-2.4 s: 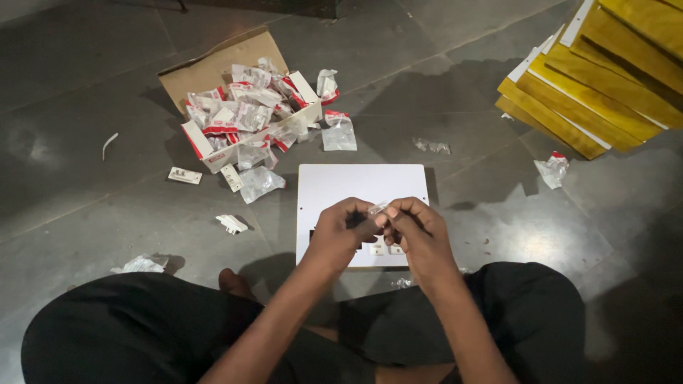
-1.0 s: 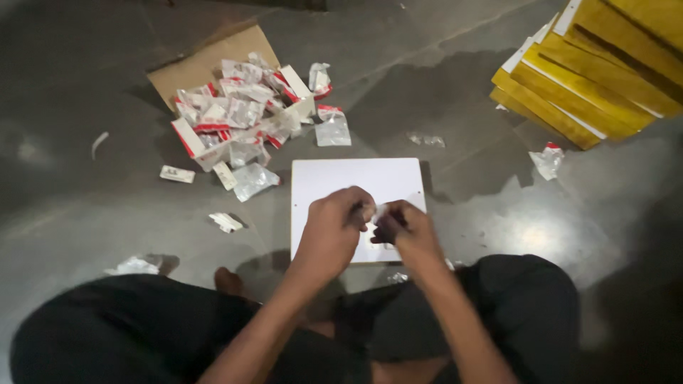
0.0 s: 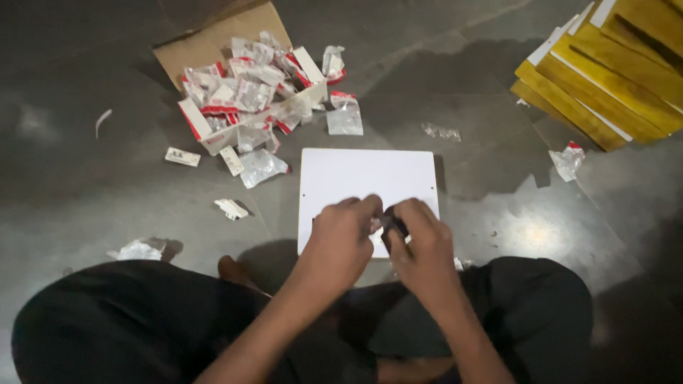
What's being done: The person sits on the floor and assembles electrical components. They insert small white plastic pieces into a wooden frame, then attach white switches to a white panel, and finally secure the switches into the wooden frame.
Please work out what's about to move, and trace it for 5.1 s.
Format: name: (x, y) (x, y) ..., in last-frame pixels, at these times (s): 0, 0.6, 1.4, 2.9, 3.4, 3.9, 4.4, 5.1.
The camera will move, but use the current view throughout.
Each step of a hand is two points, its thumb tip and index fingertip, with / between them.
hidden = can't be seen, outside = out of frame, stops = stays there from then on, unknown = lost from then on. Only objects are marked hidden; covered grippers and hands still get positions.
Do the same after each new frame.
small clear plastic screw packet: (379, 223) (379, 228) (372, 219) (339, 179) (377, 200) (369, 202) (372, 199) (378, 198)
left hand: (372, 224)/(374, 217) (366, 240)/(371, 238) (370, 226)/(367, 232) (340, 179)/(344, 174) (368, 201)/(371, 199) (366, 194)/(369, 194) (363, 200)/(361, 197) (369, 201)/(365, 204)
right hand: (394, 230)/(396, 217) (388, 236)/(390, 226) (388, 218)/(380, 217) (376, 274)/(358, 260) (375, 210)/(378, 209) (373, 215)/(381, 211) (376, 208)/(379, 202) (385, 202)/(380, 200)

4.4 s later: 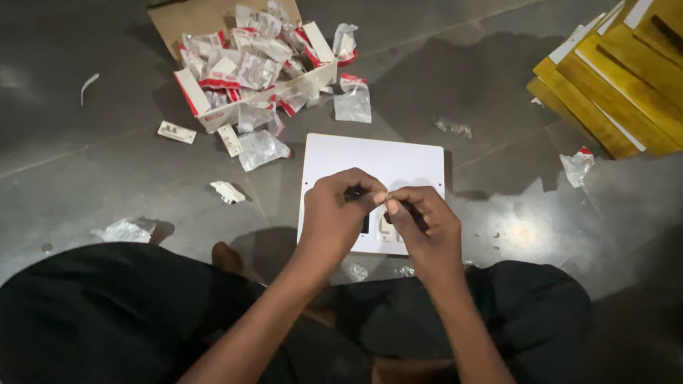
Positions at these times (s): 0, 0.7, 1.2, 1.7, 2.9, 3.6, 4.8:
small clear plastic screw packet: (387, 196) (388, 193) (388, 193) (372, 198) (369, 189) (377, 190) (270, 170)
left hand: (378, 196)/(376, 193) (382, 197)/(377, 200) (388, 209)/(385, 182) (374, 187)/(374, 189) (367, 187)/(364, 186) (375, 193)/(377, 199) (331, 179)/(324, 146)
right hand: (392, 206)/(394, 200) (399, 199)/(393, 196) (399, 196)/(398, 195) (383, 199)/(385, 198) (376, 194)/(376, 195) (383, 198)/(382, 201) (394, 188)/(393, 188)

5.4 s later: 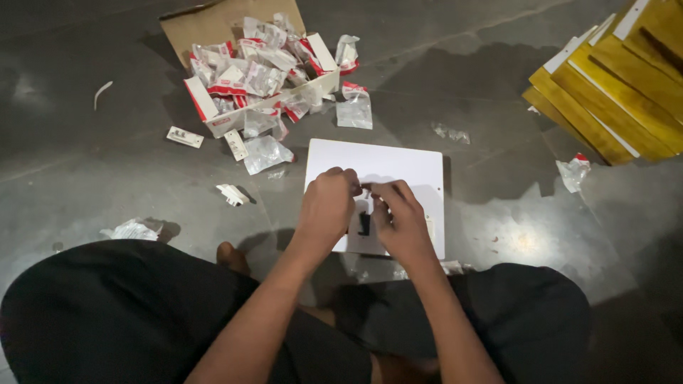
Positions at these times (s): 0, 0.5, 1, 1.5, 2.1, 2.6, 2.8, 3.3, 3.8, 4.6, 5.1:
left hand: (349, 189)/(353, 188) (350, 190)/(349, 190) (354, 192)/(347, 190) (355, 193)/(349, 190) (355, 199)/(366, 190) (370, 246)/(374, 208) (369, 245)/(373, 213) (369, 248)/(373, 212) (352, 202)/(353, 188) (356, 201)/(353, 197) (369, 215)/(364, 203)
right hand: (380, 207)/(370, 189) (374, 203)/(369, 186) (374, 206)/(370, 185) (375, 206)/(369, 183) (380, 215)/(377, 196) (395, 212)/(398, 205) (393, 215)/(391, 208) (395, 226)/(386, 217) (407, 200)/(407, 193) (402, 192)/(403, 184) (387, 226)/(383, 217)

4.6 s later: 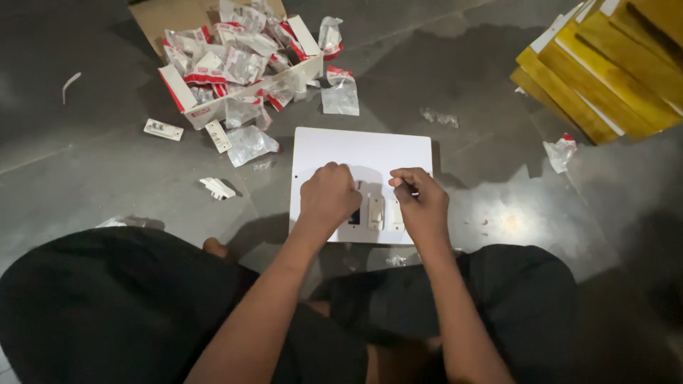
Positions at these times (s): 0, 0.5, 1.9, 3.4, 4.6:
wooden switchboard box with white panel: (361, 187) (361, 187) (363, 185) (371, 178) (388, 203)
left hand: (348, 193)/(345, 188) (361, 206)/(356, 194) (382, 169)/(374, 166) (411, 249)/(371, 196) (361, 211)/(366, 187)
right hand: (394, 182)/(394, 174) (380, 216)/(375, 207) (448, 170)/(452, 170) (468, 174)/(473, 168) (389, 186)/(390, 179)

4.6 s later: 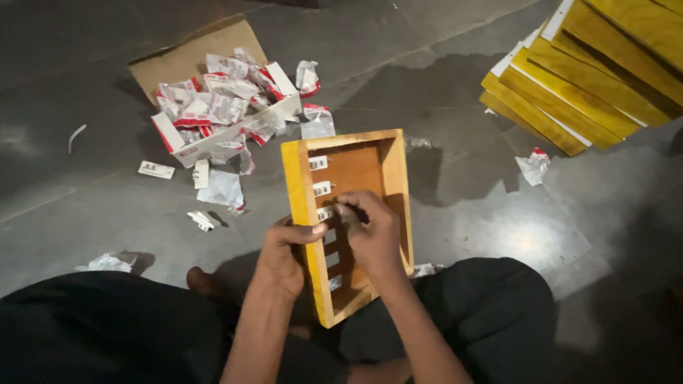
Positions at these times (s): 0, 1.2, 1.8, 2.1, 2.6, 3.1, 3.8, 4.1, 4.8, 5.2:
left hand: (316, 231)/(325, 209) (321, 248)/(330, 222) (323, 242)/(333, 219) (321, 242)/(331, 216) (320, 244)/(331, 220) (322, 243)/(332, 223) (319, 244)/(331, 219) stops
right hand: (343, 207)/(344, 200) (347, 230)/(349, 224) (343, 222)/(349, 217) (350, 233)/(351, 223) (346, 231)/(349, 222) (344, 236)/(353, 222) (349, 241)/(351, 217) (347, 241)/(351, 219) (350, 244)/(349, 220) (343, 239)/(344, 223)

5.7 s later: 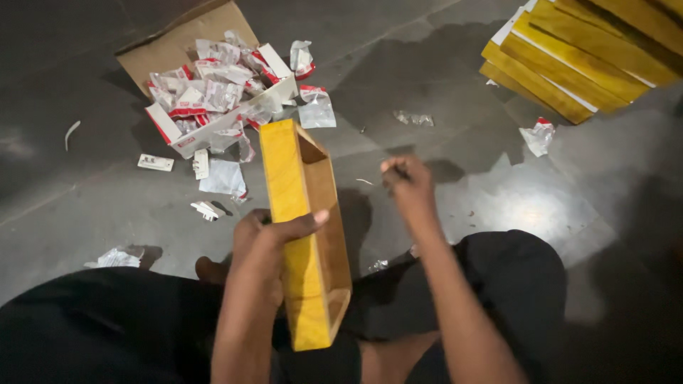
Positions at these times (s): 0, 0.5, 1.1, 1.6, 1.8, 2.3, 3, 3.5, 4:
wooden switchboard box with white panel: (305, 233) (308, 217) (303, 227) (310, 222) (312, 219) stops
small metal screw: (363, 129) (357, 135) (315, 163) (308, 189) (317, 188) (318, 188) (319, 191) (317, 191) (322, 187)
left hand: (317, 216)/(304, 213) (326, 202)/(295, 210) (319, 205)/(282, 173) (307, 195)/(305, 184) (316, 195)/(311, 188) stops
right hand: (383, 170)/(385, 168) (367, 136)/(358, 125) (328, 163)/(333, 153) (324, 186)/(335, 174) (326, 175)/(332, 185) (331, 183)/(332, 186) (330, 192)/(330, 191) (331, 194)/(328, 187) (333, 187)/(338, 183)

